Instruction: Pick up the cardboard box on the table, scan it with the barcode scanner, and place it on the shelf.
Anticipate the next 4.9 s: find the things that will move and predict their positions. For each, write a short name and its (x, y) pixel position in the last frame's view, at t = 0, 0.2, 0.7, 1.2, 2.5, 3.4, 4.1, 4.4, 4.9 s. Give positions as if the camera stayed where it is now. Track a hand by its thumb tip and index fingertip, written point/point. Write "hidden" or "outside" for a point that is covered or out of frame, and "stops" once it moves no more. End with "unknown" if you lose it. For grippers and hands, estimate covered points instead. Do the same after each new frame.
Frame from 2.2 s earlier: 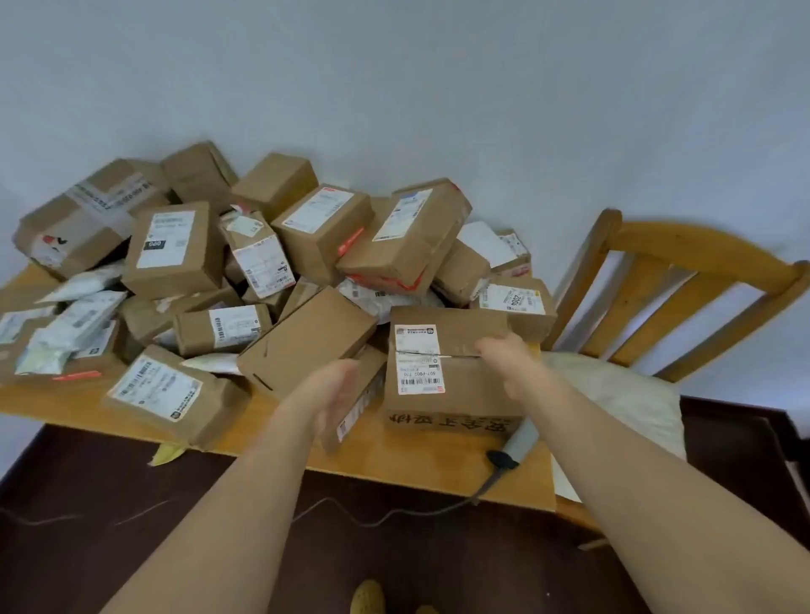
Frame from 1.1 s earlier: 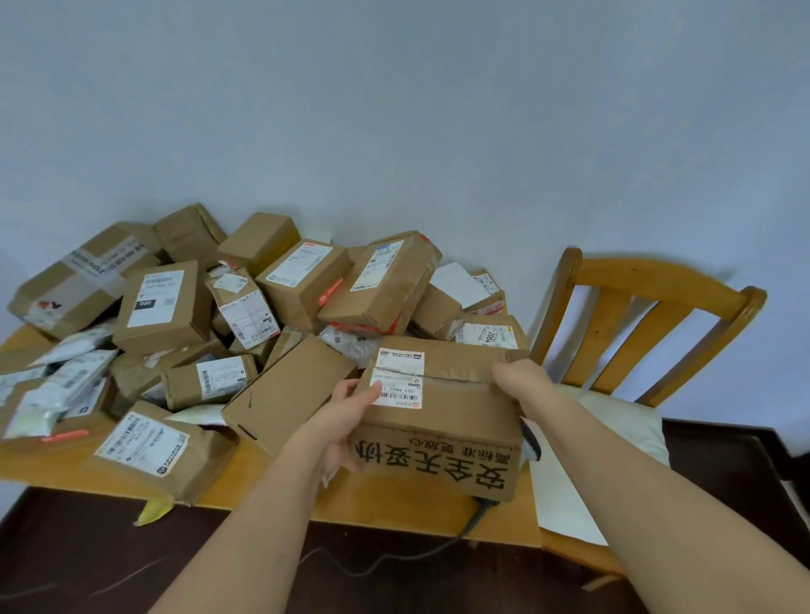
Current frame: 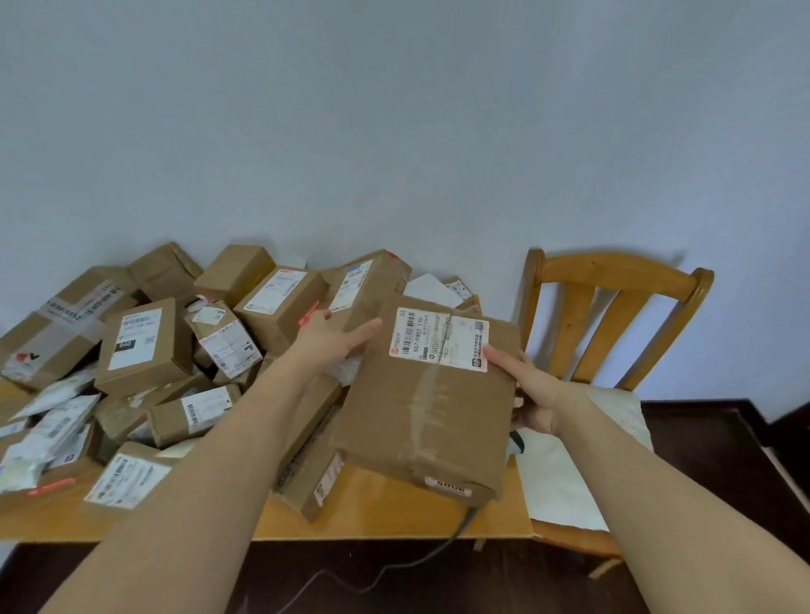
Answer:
large cardboard box with black Chinese lettering: (430, 399) (447, 398) (406, 410) (401, 441) (436, 452) stops
grey corded barcode scanner: (514, 444) (514, 444) (514, 444) (492, 439) (517, 419) (524, 527) (534, 556) (489, 557) (427, 420)
left hand: (383, 316)/(328, 310) (376, 354)/(332, 380) (379, 385)/(328, 368) (386, 409)/(336, 365) (390, 451)/(362, 440) (367, 507)/(374, 495) (365, 529)/(373, 528) (375, 512)/(377, 510) (345, 448)/(347, 447)
right hand: (480, 352)/(494, 351) (504, 370)/(524, 371) (527, 411)/(515, 429) (479, 447)/(492, 464) (502, 404)/(501, 402) (512, 437)/(515, 444) (524, 440)/(526, 441) (468, 447)/(475, 433) (423, 412)/(434, 406)

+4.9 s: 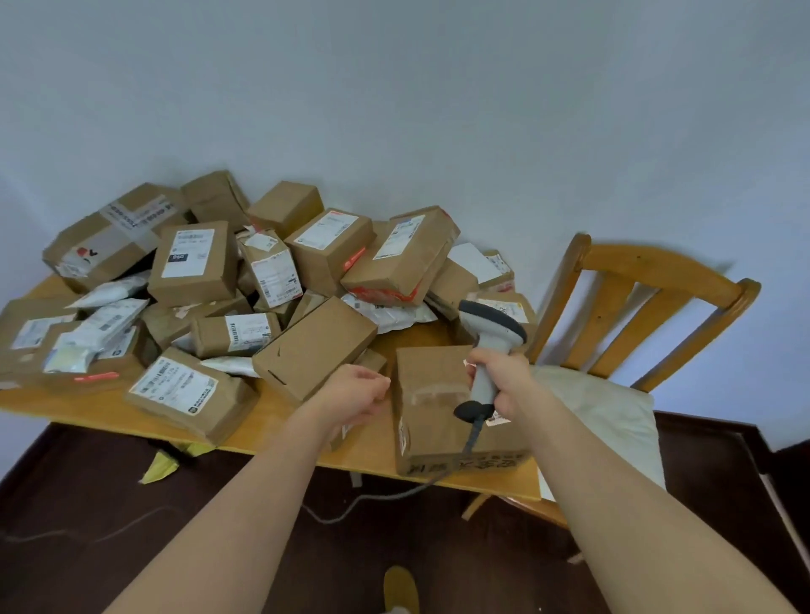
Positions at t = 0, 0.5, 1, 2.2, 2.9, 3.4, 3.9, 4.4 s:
large cardboard box with black Chinese lettering: (449, 409) (460, 402) (381, 412) hidden hidden hidden hidden hidden
grey corded barcode scanner: (487, 354) (523, 386) (482, 401) hidden hidden hidden hidden hidden
left hand: (391, 378)/(388, 380) (428, 392)/(411, 400) (333, 461)/(292, 427) unknown
right hand: (465, 360)/(476, 356) (505, 390)/(512, 385) (447, 423)/(457, 406) unknown

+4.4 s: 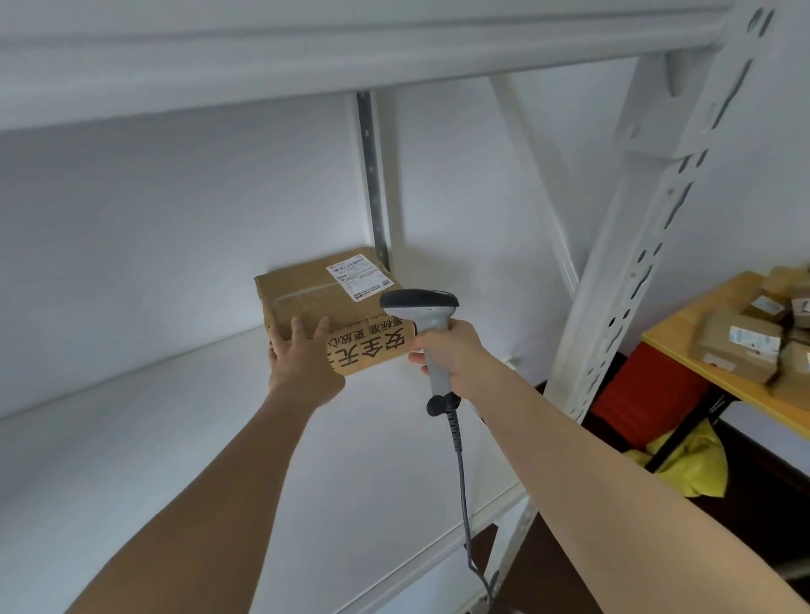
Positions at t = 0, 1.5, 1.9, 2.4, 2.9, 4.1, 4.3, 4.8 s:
grey corded barcode scanner: (430, 342) outside outside outside outside outside outside outside
left hand: (324, 374)/(321, 314) (723, 534)/(735, 559) outside outside outside outside outside outside
right hand: (411, 346)/(413, 337) outside outside outside outside outside outside outside

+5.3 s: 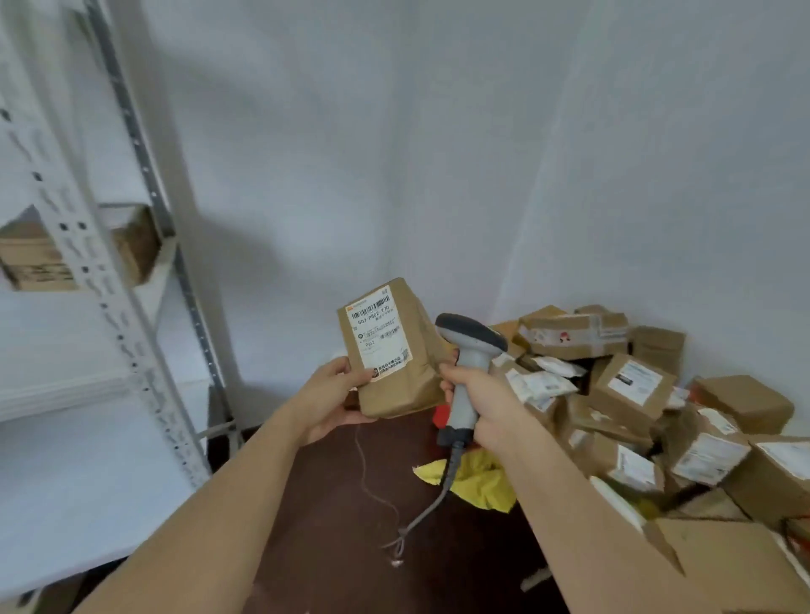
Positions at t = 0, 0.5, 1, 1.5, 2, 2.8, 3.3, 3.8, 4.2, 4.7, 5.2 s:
grey corded barcode scanner: (467, 372) (130, 392) (11, 349) (53, 299) (86, 282) (42, 330) (395, 447) (737, 600) (805, 553) (789, 606) outside
small taped cardboard box with white label: (392, 349) outside outside (25, 296) (49, 269) outside hidden hidden hidden hidden hidden
flat cardboard box with black-and-white label: (728, 563) (728, 563) (728, 563) (728, 563) (728, 563) (728, 563) (728, 563) (728, 563) (728, 563) (726, 549) (731, 483)
left hand: (373, 374)/(373, 369) outside outside (9, 311)/(13, 313) (55, 300)/(68, 300) outside (321, 408)/(337, 413) (537, 480)/(558, 495) (635, 464)/(637, 466) (696, 544)/(664, 540) (694, 467)/(682, 456)
right hand: (437, 372)/(442, 365) (83, 413)/(105, 390) outside (16, 305)/(41, 291) (62, 285)/(80, 275) (10, 354)/(12, 343) (357, 445)/(368, 435) (680, 560)/(720, 564) (767, 528)/(785, 534) (757, 577)/(781, 594) (800, 516)/outside

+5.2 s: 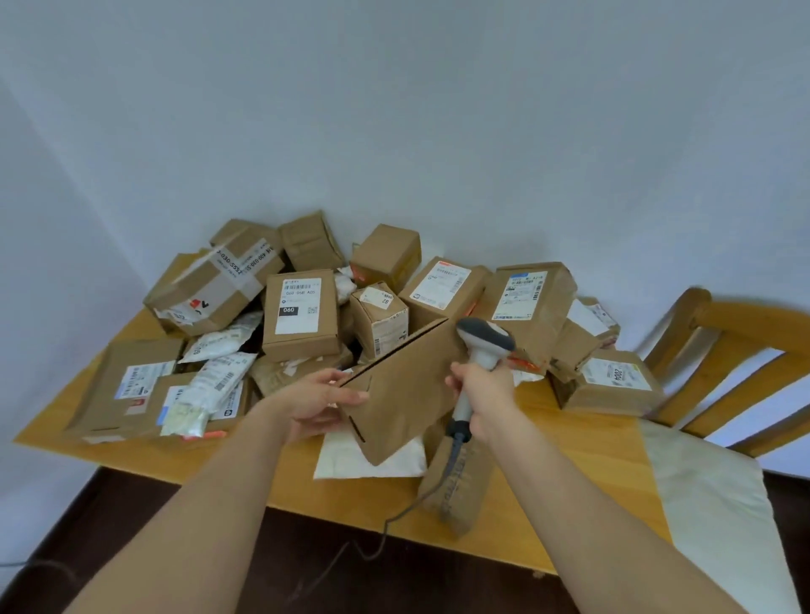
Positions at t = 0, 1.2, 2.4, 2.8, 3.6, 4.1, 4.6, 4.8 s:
grey corded barcode scanner: (477, 370) (474, 267) (381, 229) (390, 225) (376, 356) (397, 347) (425, 351) (370, 398)
flat cardboard box with black-and-white label: (402, 390) (380, 259) (314, 264) (309, 264) (322, 361) (325, 353) (319, 347) (250, 382)
left hand: (371, 400)/(362, 383) (293, 253)/(311, 259) (319, 278)/(302, 280) (315, 284)/(297, 285) (328, 389)/(318, 383) (334, 381)/(325, 378) (327, 383)/(323, 376) (262, 442)/(257, 415)
right hand: (455, 370)/(467, 359) (418, 254)/(462, 259) (355, 198)/(359, 223) (366, 191)/(368, 219) (356, 337)/(360, 346) (376, 327)/(382, 338) (395, 355)/(409, 330) (336, 410)/(357, 374)

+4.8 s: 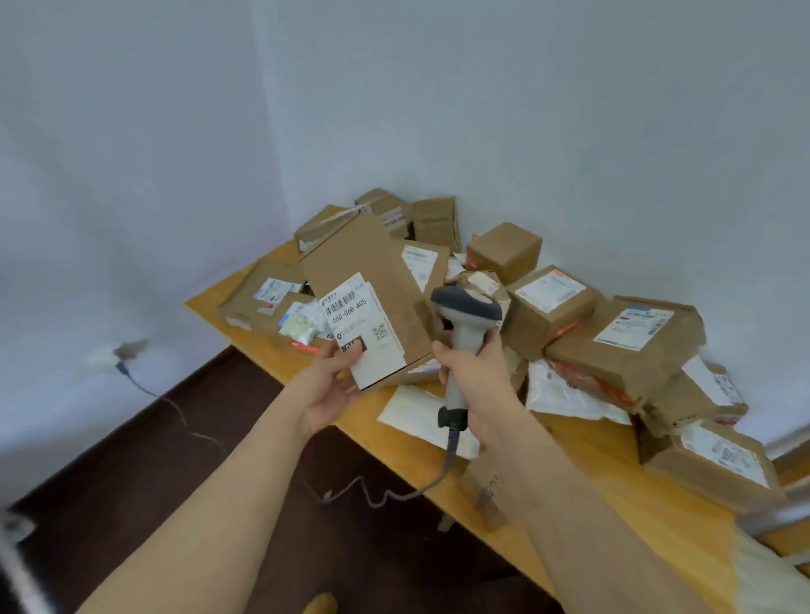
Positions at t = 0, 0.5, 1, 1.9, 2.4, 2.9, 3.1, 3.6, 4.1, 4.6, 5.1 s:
grey corded barcode scanner: (462, 347) outside hidden outside hidden hidden outside (364, 582) (563, 495) (605, 482) (664, 510)
flat cardboard box with black-and-white label: (370, 301) outside hidden outside outside outside hidden hidden hidden hidden hidden
narrow cardboard box with printed tape: (491, 487) (491, 487) (491, 487) (491, 487) (491, 487) (491, 487) (491, 487) (491, 487) (491, 487) (520, 465) (557, 456)
left hand: (364, 350)/(363, 332) outside unknown
right hand: (431, 344)/(457, 324) outside unknown

